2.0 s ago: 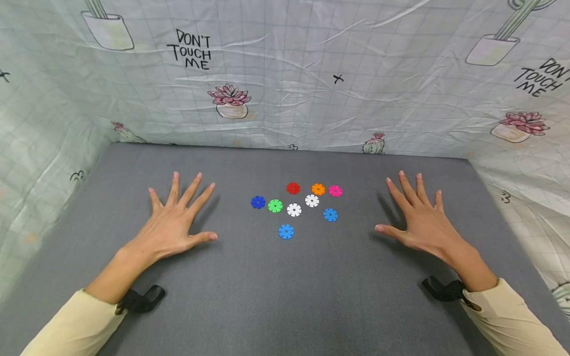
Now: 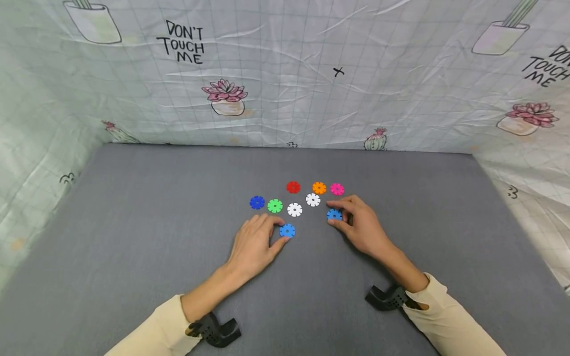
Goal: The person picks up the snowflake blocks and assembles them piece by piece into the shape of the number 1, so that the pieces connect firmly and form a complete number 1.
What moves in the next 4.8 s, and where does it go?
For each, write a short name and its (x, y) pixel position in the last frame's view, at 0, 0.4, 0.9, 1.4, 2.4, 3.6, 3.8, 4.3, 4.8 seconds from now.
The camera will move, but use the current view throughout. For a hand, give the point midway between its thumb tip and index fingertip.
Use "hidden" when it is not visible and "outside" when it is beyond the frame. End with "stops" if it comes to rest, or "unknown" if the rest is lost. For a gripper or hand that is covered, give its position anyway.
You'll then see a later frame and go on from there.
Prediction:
light blue snowflake block: (334, 215) (334, 217) (334, 219) (319, 226) (303, 232) (304, 238) (302, 240) (300, 238) (298, 238)
left hand: (284, 233) (284, 237) (286, 240) (286, 234) (286, 235) (288, 244) stops
right hand: (327, 214) (328, 219) (328, 219) (319, 224) (303, 229) (302, 236) stops

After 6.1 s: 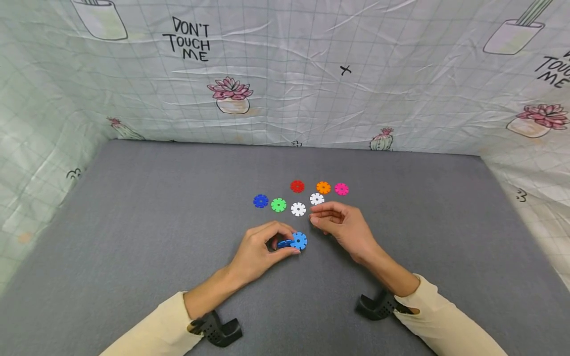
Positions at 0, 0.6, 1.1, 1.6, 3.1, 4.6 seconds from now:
white snowflake block: (298, 209) (298, 209) (298, 208) (304, 210) (312, 231) (308, 238)
right hand: (309, 216) (296, 209) (295, 207) (297, 209) (313, 230) (307, 239)

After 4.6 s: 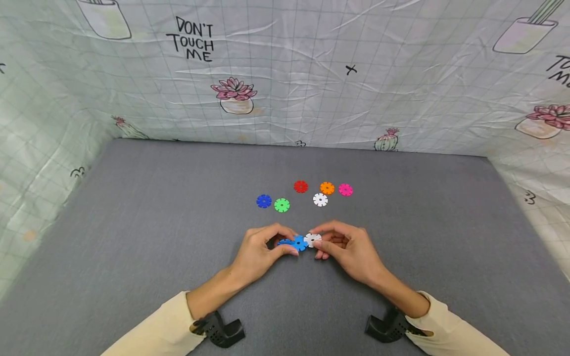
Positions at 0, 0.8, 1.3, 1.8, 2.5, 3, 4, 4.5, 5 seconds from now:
right hand: (312, 241) (311, 243) (312, 243) (312, 245) (310, 247) (310, 244) (308, 236) (304, 236) (314, 220)

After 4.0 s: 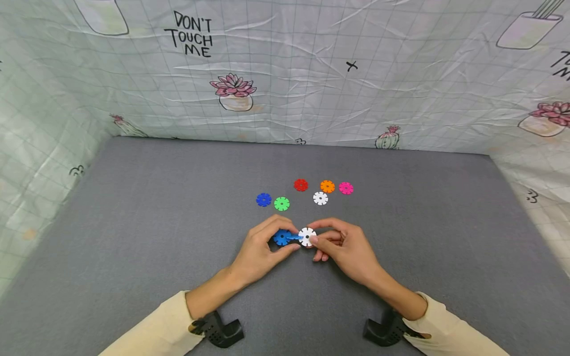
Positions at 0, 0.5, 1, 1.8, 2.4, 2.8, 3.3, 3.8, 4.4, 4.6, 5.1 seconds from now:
white snowflake block: (321, 198) (321, 198) (321, 198) (321, 197) (323, 200) (325, 204) (325, 216) (322, 228) (320, 232) (319, 232) (317, 236)
right hand: (308, 234) (304, 235) (314, 218) (319, 201) (318, 199) (321, 201) (323, 215) (320, 228) (319, 232) (318, 233) (315, 237)

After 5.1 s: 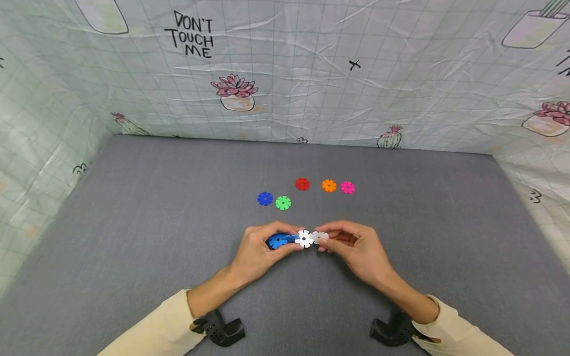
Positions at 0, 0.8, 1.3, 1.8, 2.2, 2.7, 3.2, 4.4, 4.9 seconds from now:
light blue snowflake block: (290, 238) (290, 241) (290, 240) (290, 238) (287, 240) (286, 241) (283, 245) stops
white snowflake block: (304, 238) (305, 242) (304, 241) (303, 239) (300, 240) (298, 241) (295, 244) stops
white snowflake block: (319, 237) (319, 240) (318, 239) (316, 237) (313, 239) (312, 240) (309, 243) stops
right hand: (317, 238) (315, 242) (315, 240) (316, 234) (315, 236) (314, 238) (312, 241) (332, 213) (346, 189)

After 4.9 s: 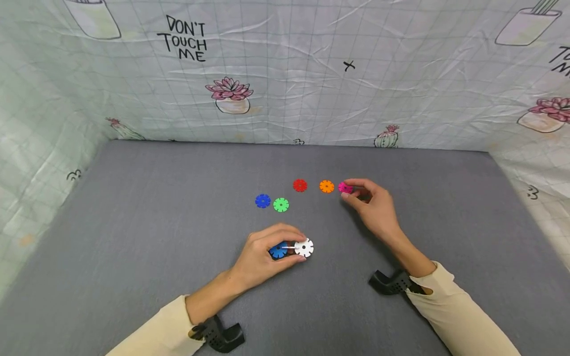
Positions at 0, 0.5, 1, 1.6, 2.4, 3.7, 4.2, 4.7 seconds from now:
pink snowflake block: (346, 188) (346, 190) (346, 191) (349, 197) (332, 208) (316, 238) stops
right hand: (343, 189) (339, 194) (341, 192) (342, 195) (330, 207) (317, 238) (316, 241) (315, 245)

